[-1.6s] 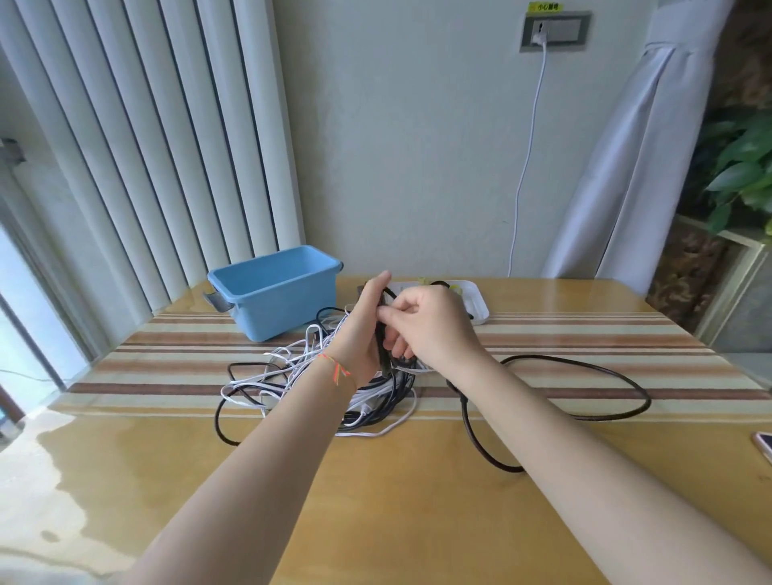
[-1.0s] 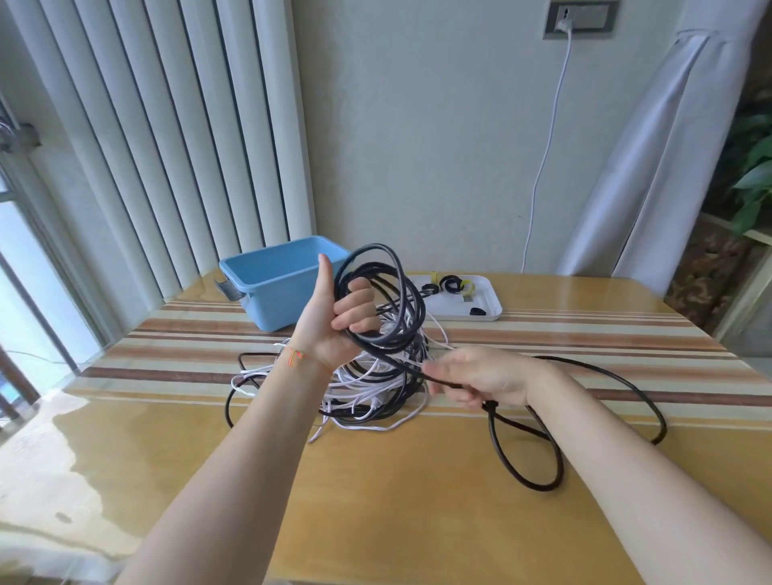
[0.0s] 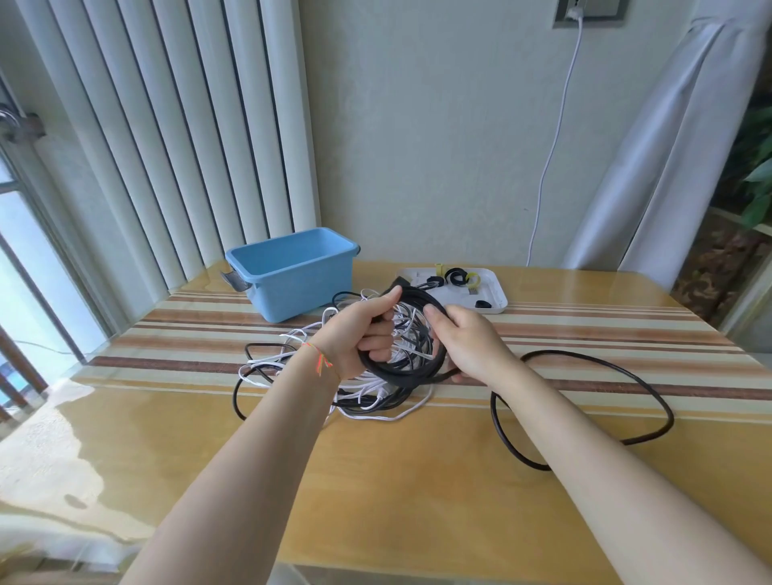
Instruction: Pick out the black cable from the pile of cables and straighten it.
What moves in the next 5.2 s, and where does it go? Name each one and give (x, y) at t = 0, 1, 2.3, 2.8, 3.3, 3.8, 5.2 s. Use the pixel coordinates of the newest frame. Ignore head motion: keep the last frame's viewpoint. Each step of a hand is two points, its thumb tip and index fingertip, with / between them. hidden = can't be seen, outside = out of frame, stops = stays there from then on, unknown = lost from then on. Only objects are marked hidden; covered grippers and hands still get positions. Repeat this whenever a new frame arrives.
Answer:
thick black HDMI cable: (407, 338) (396, 339) (399, 288) (398, 342) (412, 330) (415, 298) (428, 343)
left hand: (403, 293)/(382, 317) (409, 293)/(380, 317) (367, 240)/(366, 274) (414, 293)/(390, 317) (391, 248)/(421, 289) (387, 250)/(377, 284) (437, 273)/(437, 331)
right hand: (426, 306)/(434, 337) (479, 317)/(492, 330) (446, 381)/(474, 383) (497, 315)/(503, 320) (412, 297)/(420, 326) (430, 355)/(460, 364) (437, 287)/(426, 305)

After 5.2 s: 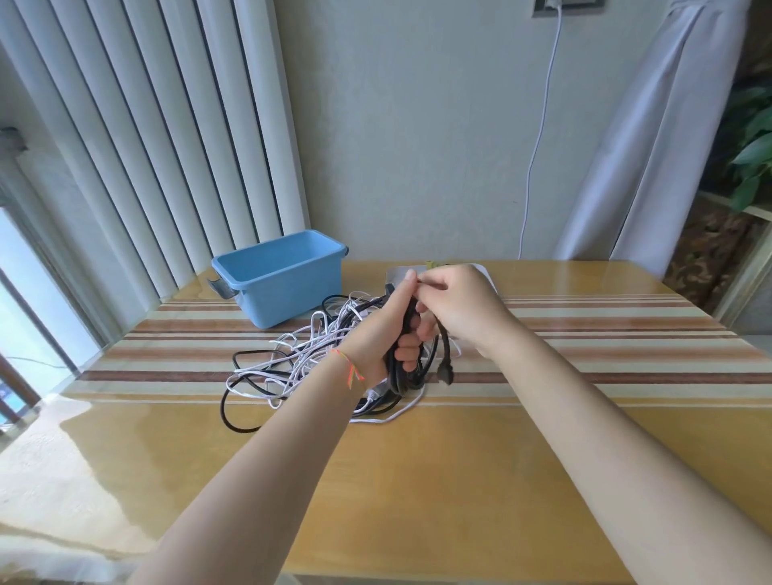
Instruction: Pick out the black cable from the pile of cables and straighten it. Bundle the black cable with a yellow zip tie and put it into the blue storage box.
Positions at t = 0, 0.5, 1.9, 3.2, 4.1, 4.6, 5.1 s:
thick black HDMI cable: (413, 344) (408, 335) (439, 314) (442, 381) (444, 380) (444, 383) (439, 386)
yellow cable tie: hidden hidden (458, 270) (439, 347) (443, 340) (461, 311) (453, 342)
left hand: (419, 272)/(420, 331) (431, 307)/(406, 316) (427, 301)/(419, 302) (429, 350)/(436, 334) (436, 368)/(441, 339) (440, 349)/(431, 361) (409, 333)/(423, 358)
right hand: (419, 286)/(409, 305) (439, 317)/(413, 275) (467, 274)/(456, 271) (442, 343)/(454, 346) (456, 336)/(451, 330) (463, 321)/(461, 322) (454, 330)/(446, 336)

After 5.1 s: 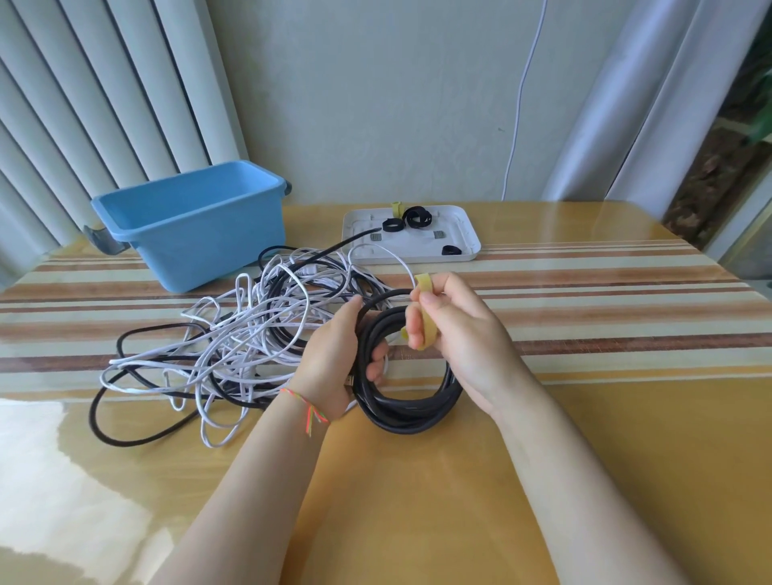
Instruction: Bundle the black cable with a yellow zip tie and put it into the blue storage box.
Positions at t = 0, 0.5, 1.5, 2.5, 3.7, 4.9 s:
thick black HDMI cable: (407, 368) (407, 386) (391, 348) (394, 377) (398, 366) (400, 373)
yellow cable tie: (425, 311) (414, 318) (408, 330) hidden (411, 307) (414, 315)
left hand: (366, 299)/(385, 332) (404, 325)/(399, 351) (389, 306)/(382, 332) (383, 304)/(384, 358) (389, 308)/(389, 302) (370, 294)/(384, 308)
right hand: (426, 296)/(415, 304) (418, 295)/(408, 301) (414, 337)/(407, 332) (408, 333)/(405, 300) (420, 326)/(424, 302) (392, 332)/(411, 325)

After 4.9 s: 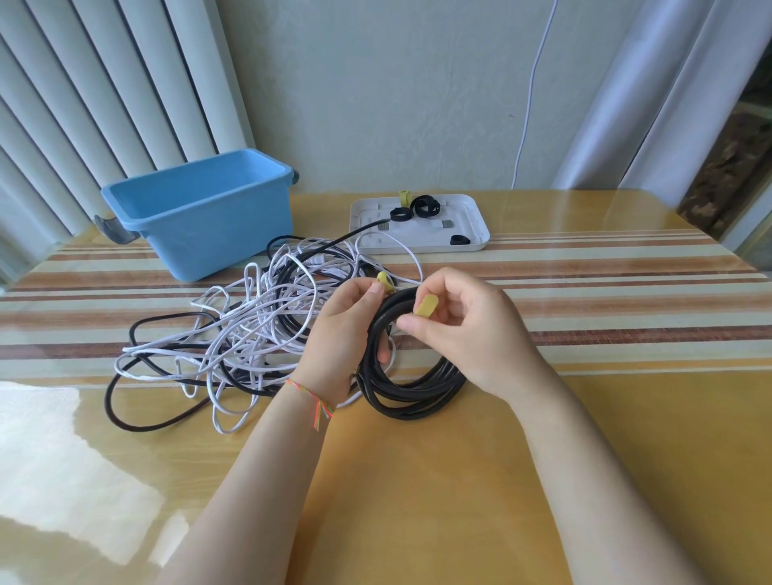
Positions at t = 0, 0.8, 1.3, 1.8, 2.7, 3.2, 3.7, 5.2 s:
thick black HDMI cable: (408, 362) (414, 365) (412, 364) (411, 364) (417, 356) (393, 368) (398, 377) (391, 376)
yellow cable tie: (422, 304) (411, 301) (403, 285) (401, 283) (414, 287) (410, 312) (401, 302) (403, 306)
left hand: (378, 284)/(392, 297) (406, 299)/(401, 291) (387, 280)/(397, 289) (389, 283)/(395, 283) (405, 288)/(403, 278) (406, 302)/(399, 296) (400, 330)/(389, 310) (407, 314)/(400, 323)
right hand: (401, 321)/(419, 314) (419, 287)/(431, 280) (404, 298)/(411, 287) (411, 294)/(417, 290) (433, 282)/(420, 265) (409, 285)/(404, 289) (411, 272)/(404, 273) (400, 280)/(399, 275)

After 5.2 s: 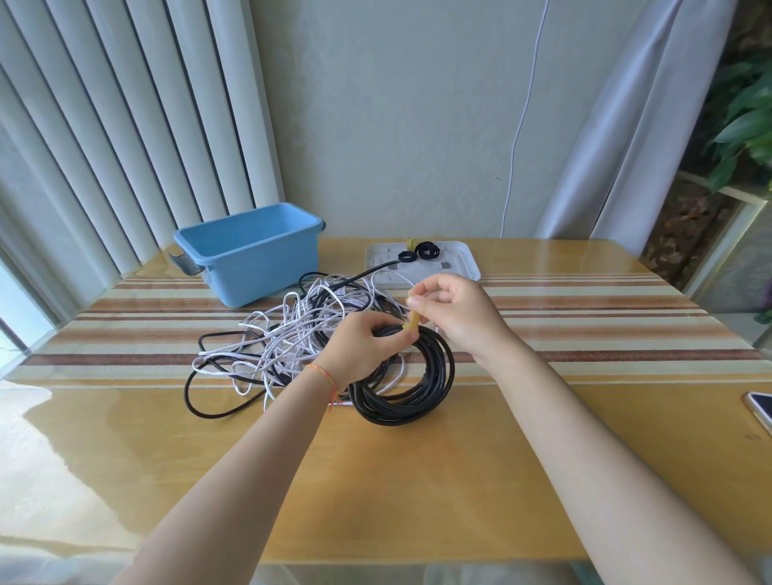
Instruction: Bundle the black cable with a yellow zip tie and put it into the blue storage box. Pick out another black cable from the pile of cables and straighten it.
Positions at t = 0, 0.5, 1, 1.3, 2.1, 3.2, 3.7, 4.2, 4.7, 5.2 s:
thick black HDMI cable: (403, 374) (413, 377) (412, 353) (404, 331) (309, 199) (260, 261) hidden hidden hidden hidden
yellow cable tie: (413, 321) (416, 314) (420, 302) (412, 282) (315, 163) (249, 260) hidden hidden hidden hidden
tangled pile of white and black cables: (293, 340) (293, 340) (293, 340) (293, 340) (293, 340) (293, 340) (293, 340) (317, 351) (339, 339) (335, 345)
left hand: (415, 328)/(410, 336) (419, 328)/(403, 346) (421, 314)/(408, 315) (413, 296)/(397, 271) (255, 250)/(249, 234) (236, 230)/(229, 215) (246, 239)/(250, 227) (331, 294)/(340, 282) (319, 290)/(305, 285) (356, 243)/(347, 266)
right hand: (411, 302)/(410, 298) (413, 316)/(421, 301) (414, 289)/(421, 280) (409, 261)/(403, 280) (307, 165)/(321, 187) (266, 231)/(280, 242) (293, 236)/(295, 224) (332, 270)/(338, 282) (444, 223)/(436, 235) (374, 284)/(365, 268)

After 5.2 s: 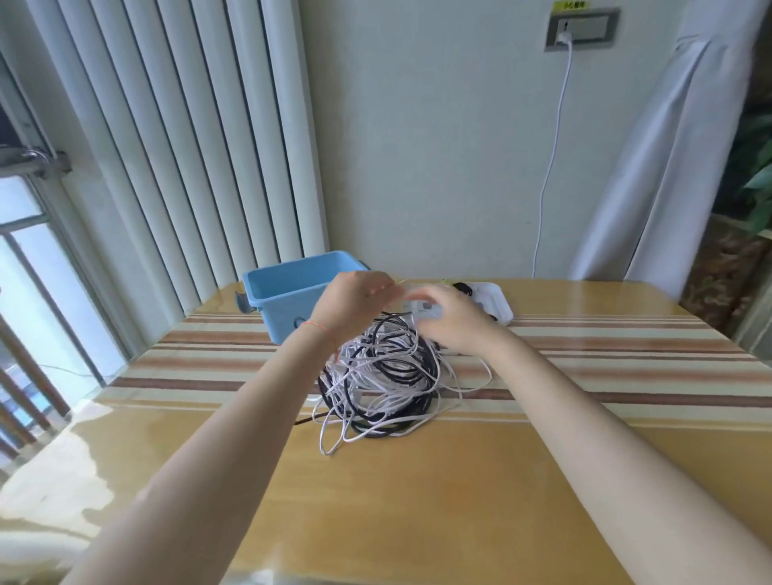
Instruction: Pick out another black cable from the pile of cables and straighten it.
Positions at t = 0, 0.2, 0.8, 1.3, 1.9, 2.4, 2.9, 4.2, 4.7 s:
second black cable: hidden hidden hidden (407, 416) (416, 420) (423, 356) (435, 343) (431, 384) (441, 372)
left hand: (399, 287)/(391, 307) (404, 293)/(405, 311) (370, 339)/(339, 347) (351, 378)/(367, 327) (404, 335)/(391, 368) (337, 323)/(332, 308) (405, 316)/(409, 335) (421, 356)/(407, 353) (415, 345)/(387, 365)
right hand: (414, 323)/(406, 309) (379, 315)/(386, 310) (506, 271)/(490, 284) (512, 372)/(519, 383) (425, 349)/(428, 364) (498, 260)/(483, 268) (559, 238)/(541, 249) (446, 332)/(450, 342) (537, 290)/(529, 305)

